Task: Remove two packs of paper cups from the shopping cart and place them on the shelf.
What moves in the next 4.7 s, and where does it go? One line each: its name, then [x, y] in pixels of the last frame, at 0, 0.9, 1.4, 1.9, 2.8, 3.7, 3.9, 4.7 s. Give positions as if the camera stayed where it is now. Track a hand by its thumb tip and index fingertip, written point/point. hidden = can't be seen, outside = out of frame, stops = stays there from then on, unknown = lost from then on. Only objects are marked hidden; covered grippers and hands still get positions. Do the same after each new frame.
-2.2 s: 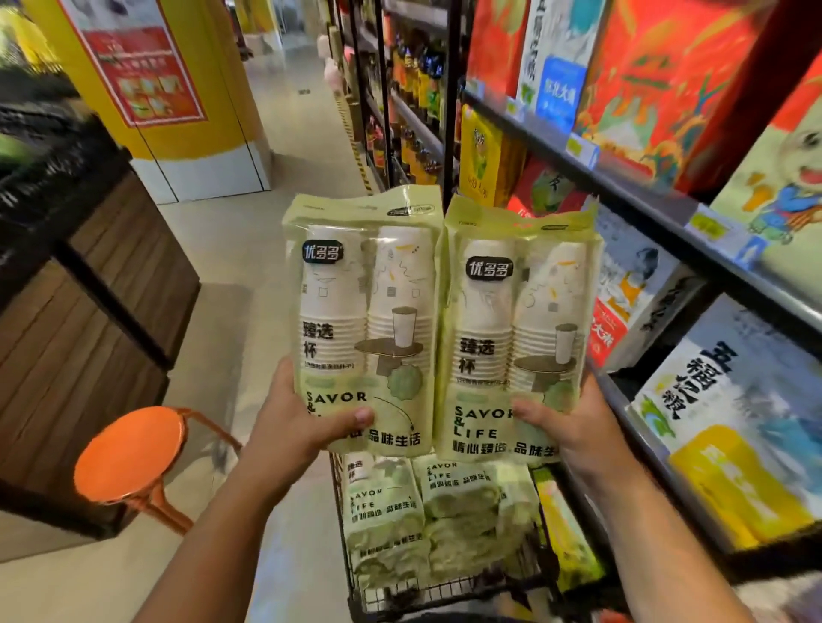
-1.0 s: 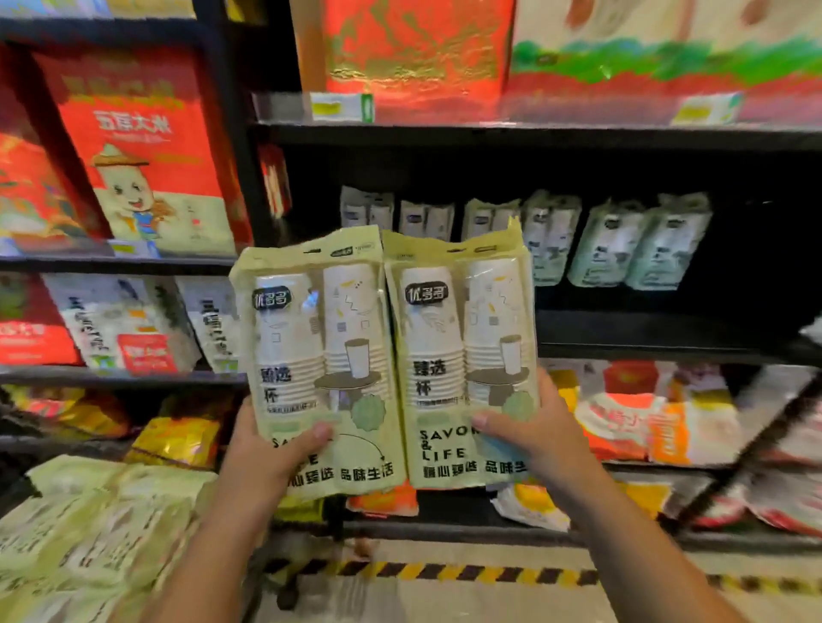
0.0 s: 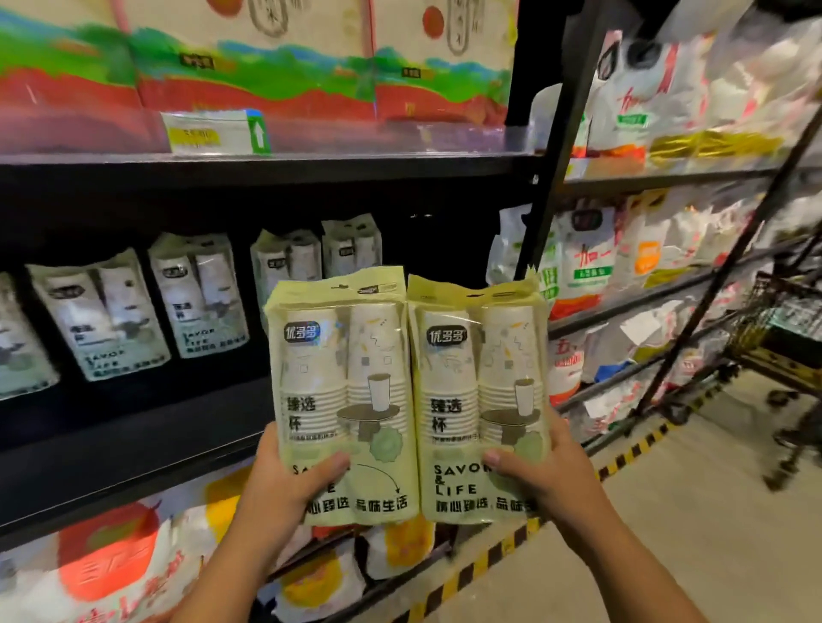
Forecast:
green pack of paper cups: [343, 398] [345, 291] [366, 296] [361, 289] [365, 288] [426, 267] stops
green pack of paper cups: [479, 398] [419, 299] [426, 296] [432, 279] [395, 254] stops
left hand: [351, 459]/[318, 414] [351, 347]/[346, 329] [372, 348]/[359, 332] [376, 331]/[360, 344] [380, 329]/[355, 341] [388, 345]/[372, 336] [388, 345]/[378, 335] [381, 369]/[367, 362]
right hand: [484, 459]/[504, 398] [421, 334]/[438, 307] [424, 318]/[431, 309] [429, 307]/[440, 308] [386, 314]/[390, 297] [428, 303]/[441, 290] [430, 306]/[438, 291] [509, 459]/[490, 432]

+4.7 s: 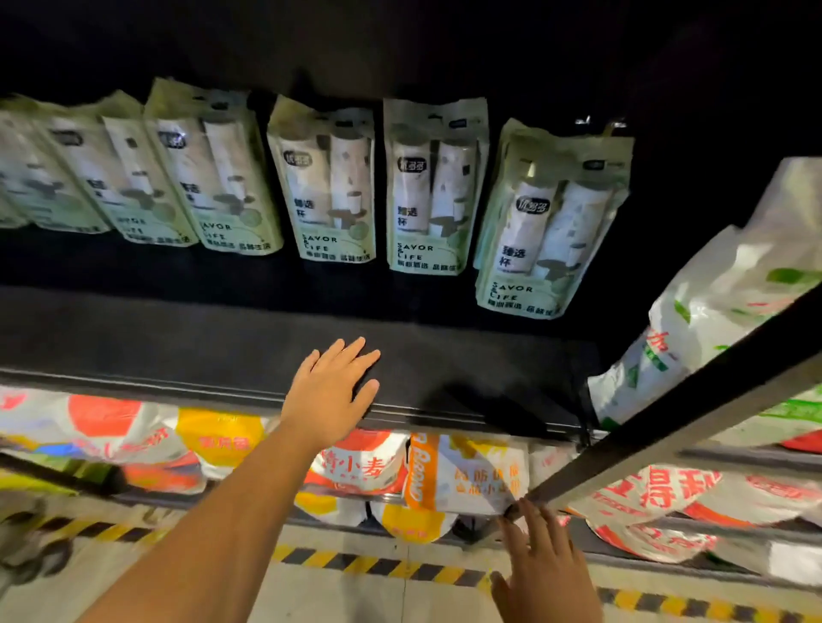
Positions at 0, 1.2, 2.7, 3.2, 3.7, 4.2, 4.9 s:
left hand: [376, 376]/[375, 349] outside outside outside outside outside outside
right hand: outside/[502, 559] outside outside outside outside outside outside

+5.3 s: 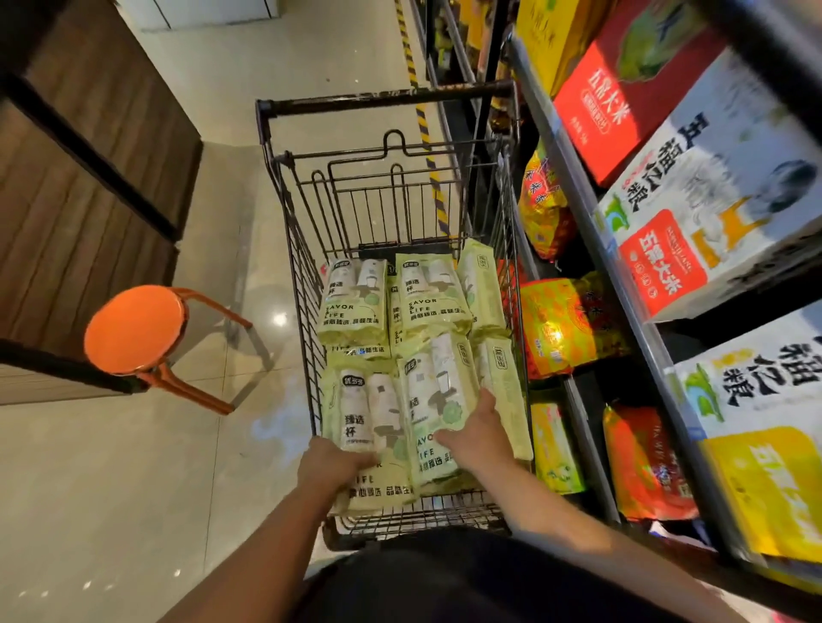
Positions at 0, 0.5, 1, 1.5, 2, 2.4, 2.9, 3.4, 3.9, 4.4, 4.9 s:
green pack of paper cups: [369, 434] [330, 415] [488, 484] hidden hidden hidden hidden hidden hidden hidden hidden
green pack of paper cups: [441, 405] [424, 421] outside hidden hidden hidden hidden hidden hidden hidden hidden
left hand: [382, 461]/[343, 458] [297, 480]/[275, 442] outside/[369, 589] unknown
right hand: [436, 434]/[479, 388] [398, 479]/[459, 436] outside unknown

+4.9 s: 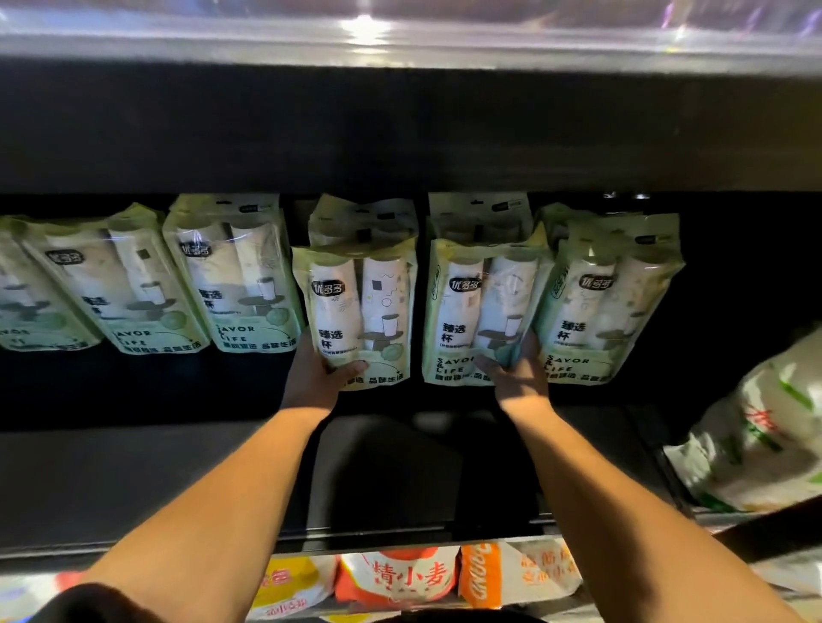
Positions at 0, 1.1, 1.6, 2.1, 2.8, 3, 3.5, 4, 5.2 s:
green pack of paper cups: [483, 311] [461, 319] hidden hidden hidden hidden hidden hidden hidden
left hand: [362, 368]/[336, 331] outside outside unknown
right hand: [481, 363]/[508, 329] [352, 519]/[348, 493] outside outside outside outside outside outside outside

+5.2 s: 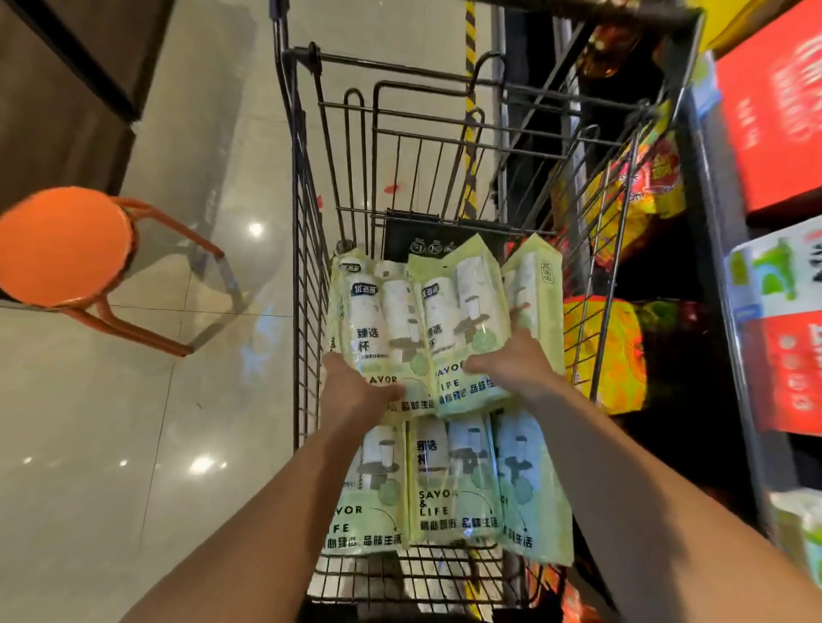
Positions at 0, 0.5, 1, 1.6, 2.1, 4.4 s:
green pack of paper cups: [383, 344] [423, 463] outside hidden hidden outside
green pack of paper cups: [465, 328] [548, 446] outside outside hidden outside
left hand: [404, 388]/[344, 363] [447, 562]/[367, 493] outside unknown
right hand: [463, 372]/[499, 343] [564, 551]/[607, 479] outside unknown

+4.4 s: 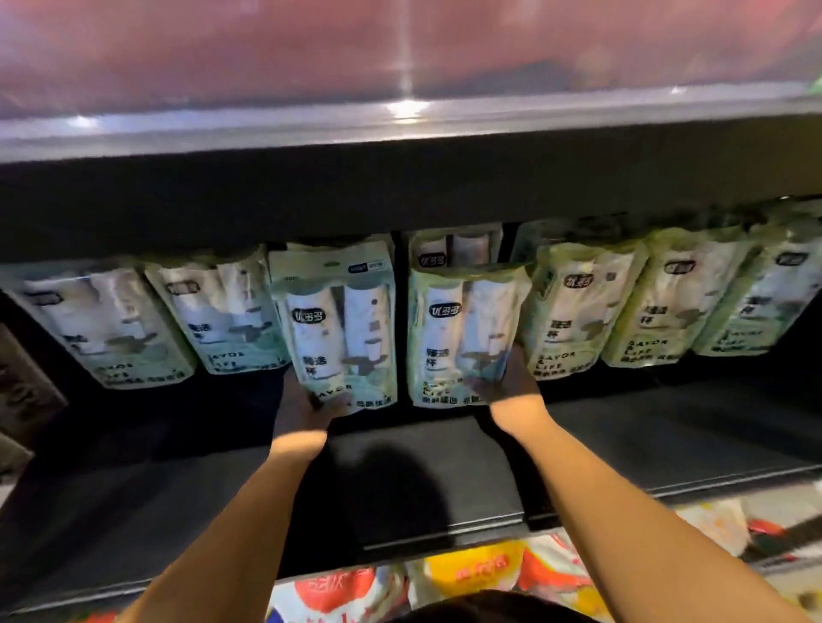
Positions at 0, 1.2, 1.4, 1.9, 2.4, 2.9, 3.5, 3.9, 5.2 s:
green pack of paper cups: [462, 337] [435, 311] [435, 311] [435, 311] [435, 311] hidden hidden hidden hidden
left hand: [346, 400]/[319, 374] [323, 497]/[292, 466] [364, 575]/[314, 533] outside outside unknown
right hand: [466, 382]/[493, 355] [515, 478]/[511, 438] [544, 513]/[531, 476] outside outside outside outside outside outside

